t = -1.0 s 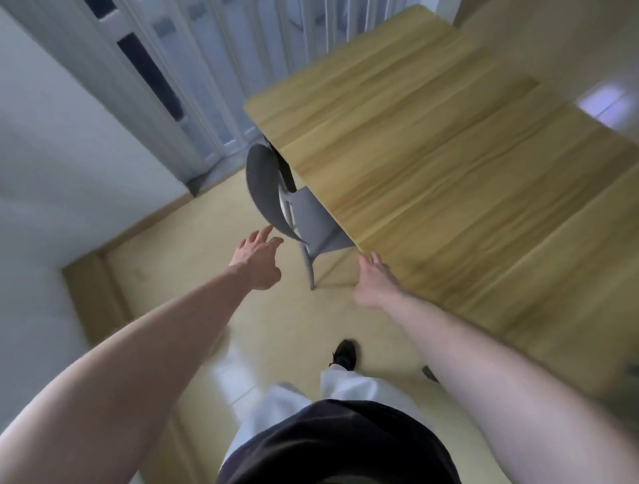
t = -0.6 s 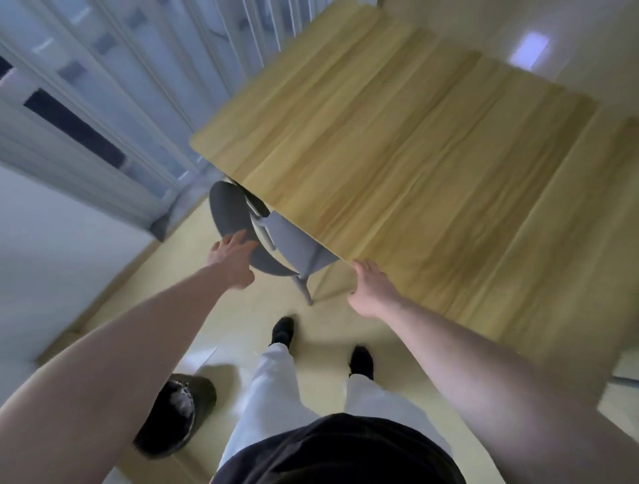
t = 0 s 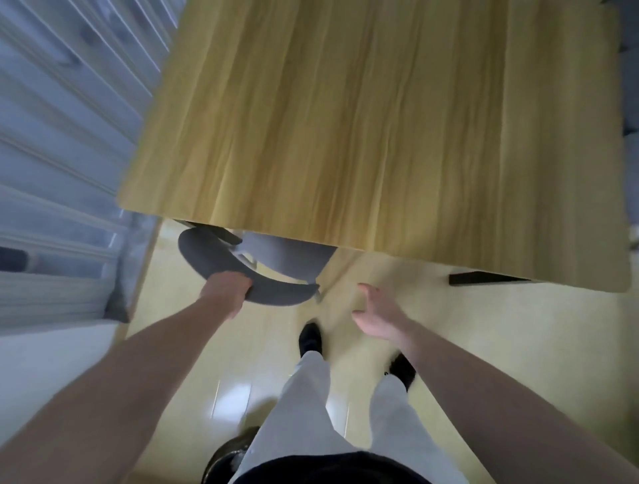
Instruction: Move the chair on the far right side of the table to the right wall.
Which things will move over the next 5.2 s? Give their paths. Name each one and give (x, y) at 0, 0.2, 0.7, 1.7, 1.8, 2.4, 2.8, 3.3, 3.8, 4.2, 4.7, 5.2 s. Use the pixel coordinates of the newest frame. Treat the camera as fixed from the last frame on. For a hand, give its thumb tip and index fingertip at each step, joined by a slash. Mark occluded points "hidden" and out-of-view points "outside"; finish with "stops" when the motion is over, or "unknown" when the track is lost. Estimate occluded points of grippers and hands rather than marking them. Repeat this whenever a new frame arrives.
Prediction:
gray plastic chair: (262, 263) (271, 270) (349, 315) (502, 379) (527, 386) outside outside outside outside outside outside outside
left hand: (228, 296)/(242, 294) (239, 308)/(249, 308) (372, 375)/(379, 376) (629, 447)/(615, 446) outside outside outside outside outside outside outside outside
right hand: (359, 310)/(360, 282) (374, 330)/(379, 303) (479, 435)/(481, 397) outside outside outside outside outside outside outside outside outside

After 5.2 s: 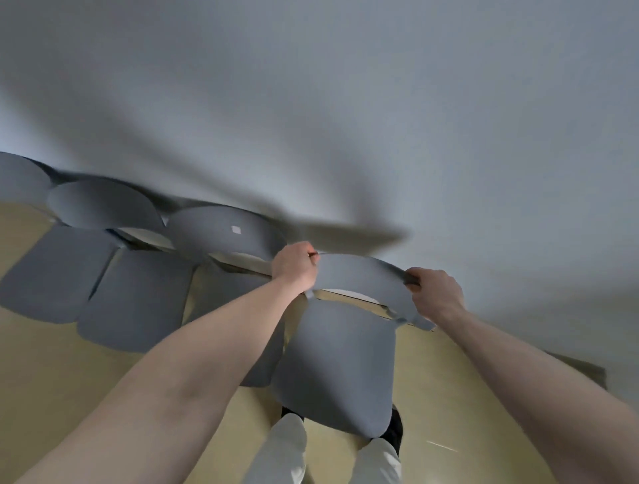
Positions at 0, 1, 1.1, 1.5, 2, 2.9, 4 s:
gray plastic chair: (344, 337) (348, 357) (349, 359) (347, 352) (320, 343) (285, 365) (331, 363)
left hand: (309, 255)/(314, 257) (307, 277)/(309, 281) (302, 280)/(306, 283) (298, 273)/(298, 279) (284, 270)/(279, 268) (270, 304)/(290, 275) (330, 290)/(323, 283)
right hand: (419, 285)/(405, 285) (436, 312)/(416, 298) (433, 311)/(413, 302) (425, 301)/(405, 292) (361, 324)/(382, 289) (262, 441)/(301, 427) (284, 425)/(282, 427)

